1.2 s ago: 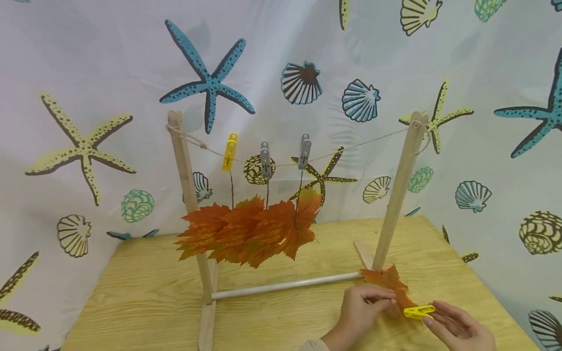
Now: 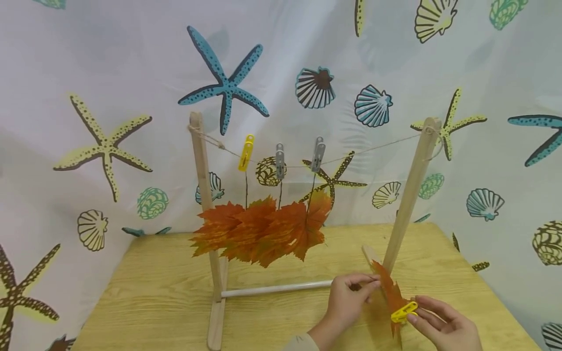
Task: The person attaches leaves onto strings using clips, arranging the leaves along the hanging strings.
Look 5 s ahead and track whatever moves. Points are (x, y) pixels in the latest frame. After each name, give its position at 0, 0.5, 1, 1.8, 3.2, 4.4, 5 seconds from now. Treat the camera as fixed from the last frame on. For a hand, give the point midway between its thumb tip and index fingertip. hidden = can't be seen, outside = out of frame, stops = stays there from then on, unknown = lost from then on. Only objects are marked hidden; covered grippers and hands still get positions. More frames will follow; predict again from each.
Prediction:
orange maple leaf: (393, 297) (389, 311) (377, 306) (373, 289) (368, 244) (357, 222) (355, 225)
yellow clothespin: (404, 312) (399, 305) (399, 298) (395, 274) (385, 196) (378, 140) (365, 144)
left hand: (357, 270) (352, 266) (351, 261) (355, 248) (349, 206) (343, 176) (338, 177)
right hand: (382, 286) (377, 285) (376, 277) (373, 255) (361, 187) (356, 134) (343, 137)

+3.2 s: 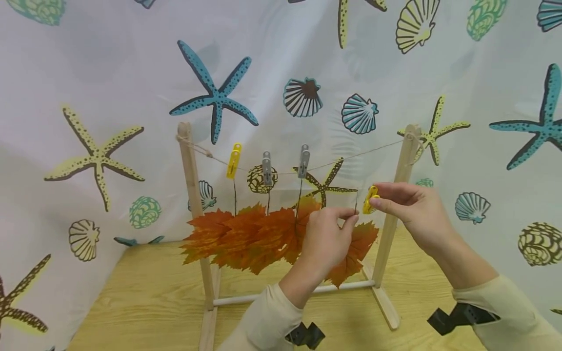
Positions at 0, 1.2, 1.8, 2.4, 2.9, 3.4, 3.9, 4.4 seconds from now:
orange maple leaf: (356, 248) (344, 226) (342, 229) (339, 219) (344, 227) stops
yellow clothespin: (371, 200) (361, 146) (350, 150) (348, 157) stops
left hand: (337, 211) (330, 181) (326, 183) (323, 186) (329, 189) (322, 191) (320, 195) (321, 202)
right hand: (348, 192) (340, 141) (328, 144) (324, 150) (326, 151) (333, 155) (339, 166) (335, 188)

